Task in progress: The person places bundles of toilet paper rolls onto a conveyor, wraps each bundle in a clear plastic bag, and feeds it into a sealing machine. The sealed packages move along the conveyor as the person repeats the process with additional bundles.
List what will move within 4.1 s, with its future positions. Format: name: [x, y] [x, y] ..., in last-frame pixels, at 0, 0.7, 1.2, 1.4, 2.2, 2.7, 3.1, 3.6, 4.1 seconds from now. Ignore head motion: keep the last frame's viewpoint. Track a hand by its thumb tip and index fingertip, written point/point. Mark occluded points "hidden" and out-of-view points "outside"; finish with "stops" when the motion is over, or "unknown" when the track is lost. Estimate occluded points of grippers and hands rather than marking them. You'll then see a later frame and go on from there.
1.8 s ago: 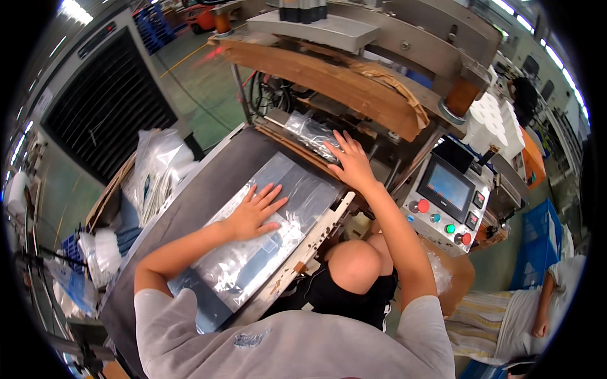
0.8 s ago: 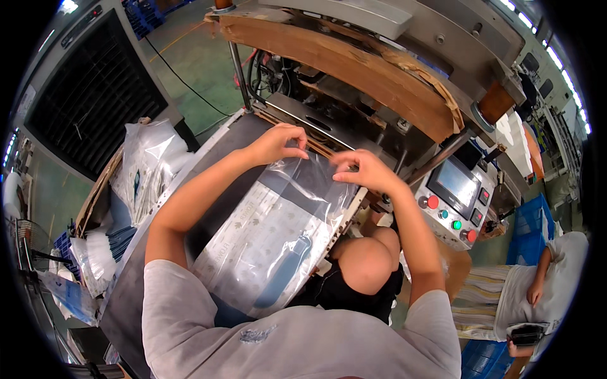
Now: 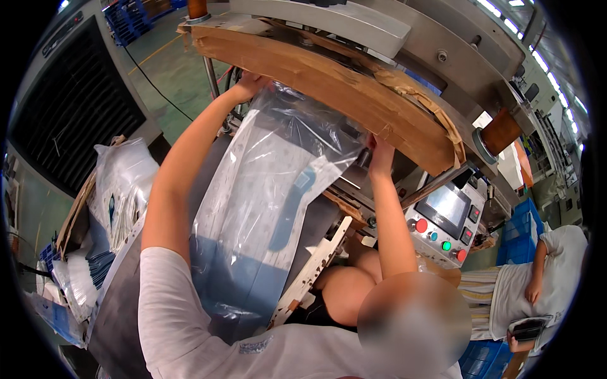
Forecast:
clear plastic bag with blue print: [263, 204] [277, 202] [269, 207] [267, 199] [264, 195] [269, 182] [264, 178] [243, 200] [219, 231]
bundle of white toilet rolls: hidden hidden hidden hidden hidden [310, 112] [310, 112] [243, 192] [215, 232]
left hand: [269, 76]/[270, 80] [285, 72]/[288, 68] [291, 81]/[289, 75] [293, 75]/[294, 72] [306, 151]/[310, 118] [299, 180]/[305, 151] [291, 174]/[287, 139] [300, 181]/[302, 144] [259, 226]/[258, 183]
right hand: [378, 127]/[373, 130] [381, 114]/[384, 110] [371, 126]/[380, 117] [366, 118]/[375, 109] [372, 197]/[371, 177] [373, 263]/[370, 256] [366, 262]/[366, 256] [361, 259]/[359, 253] [359, 258]/[357, 252]

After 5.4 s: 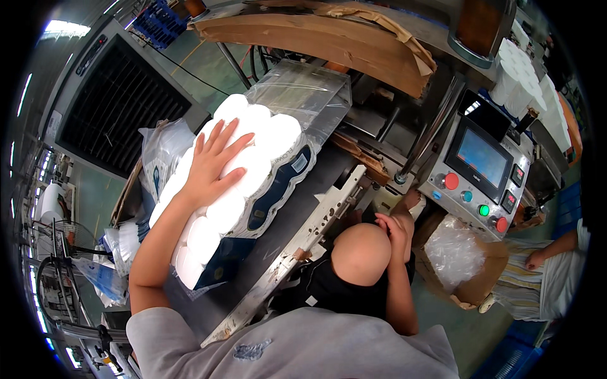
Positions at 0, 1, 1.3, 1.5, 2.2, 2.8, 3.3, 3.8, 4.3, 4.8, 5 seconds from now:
clear plastic bag with blue print: [239, 185] [263, 167] [266, 161] [266, 161] [266, 161] [266, 161] [266, 161] [266, 161] hidden hidden hidden
bundle of white toilet rolls: [235, 185] [261, 163] [264, 160] [264, 160] [264, 160] [264, 160] [264, 160] [264, 160] hidden hidden hidden
clear plastic bag with blue print: hidden hidden hidden [181, 154] [225, 156] [282, 187] [291, 188] [272, 188] [259, 241] [260, 197] [278, 181]
left hand: [243, 172]/[249, 137] [228, 142]/[232, 112] [163, 107]/[170, 93] [164, 145]/[146, 151] [226, 166]/[239, 137] [248, 185]/[256, 144] [245, 188]/[252, 149] [233, 200]/[231, 174] [266, 174]/[260, 160] [255, 112]/[245, 120] [267, 75]/[256, 85]
right hand: [382, 221]/[380, 215] [388, 225]/[387, 215] [390, 231]/[390, 218] [393, 225]/[392, 214] [288, 245]/[333, 160] [402, 265]/[417, 235] [408, 237]/[408, 224] [371, 182]/[368, 187] [319, 187]/[314, 193] [346, 153]/[338, 163] [370, 107]/[366, 124]

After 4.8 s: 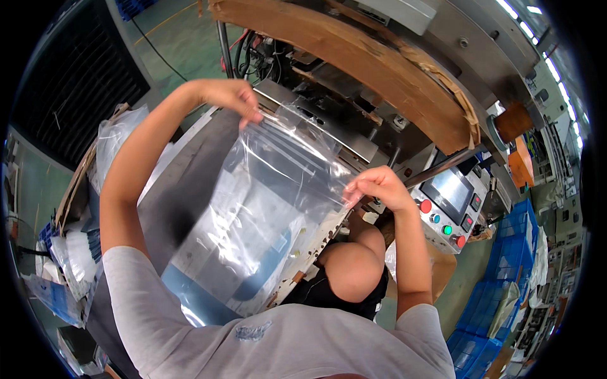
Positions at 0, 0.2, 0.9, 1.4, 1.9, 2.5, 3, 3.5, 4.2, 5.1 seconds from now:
clear plastic bag with blue print: [258, 218] [269, 198] [274, 177] [263, 161] [270, 155] [276, 149] [249, 171] [234, 200] [224, 190] [246, 177]
bundle of white toilet rolls: hidden hidden hidden hidden hidden [301, 109] [252, 169] [227, 204] [221, 194] [246, 173]
clear plastic offcut strip: [308, 123] hidden hidden hidden [347, 161] [402, 255] hidden hidden hidden hidden
left hand: [258, 119]/[241, 125] [272, 76]/[254, 85] [300, 43]/[301, 34] [284, 37]/[287, 26] [300, 151]/[301, 119] [296, 145]/[296, 109] [320, 148]/[326, 112] [299, 174]/[301, 127] [250, 185]/[238, 135] [295, 152]/[291, 121]
right hand: [360, 182]/[348, 189] [381, 138]/[372, 153] [390, 104]/[399, 97] [377, 95]/[379, 91] [367, 165]/[344, 166] [406, 259]/[401, 259] [375, 248]/[369, 250] [391, 234]/[383, 229] [371, 245]/[370, 243] [370, 245]/[367, 242]

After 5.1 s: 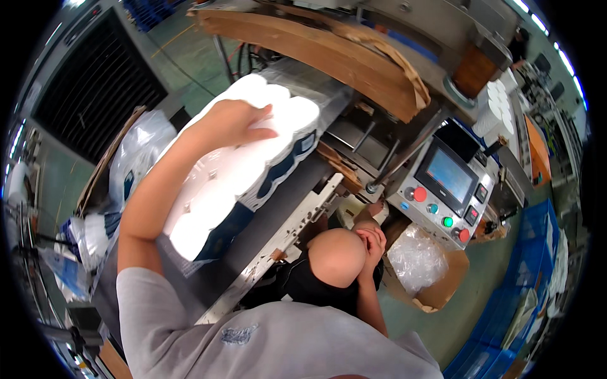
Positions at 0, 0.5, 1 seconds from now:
clear plastic bag with blue print: [140, 152] [140, 152] [147, 139]
left hand: [270, 136]/[269, 111] [136, 108]/[122, 103] [120, 116]/[134, 123]
right hand: [363, 235]/[361, 233] [365, 239]/[366, 231] [381, 219]/[381, 210]

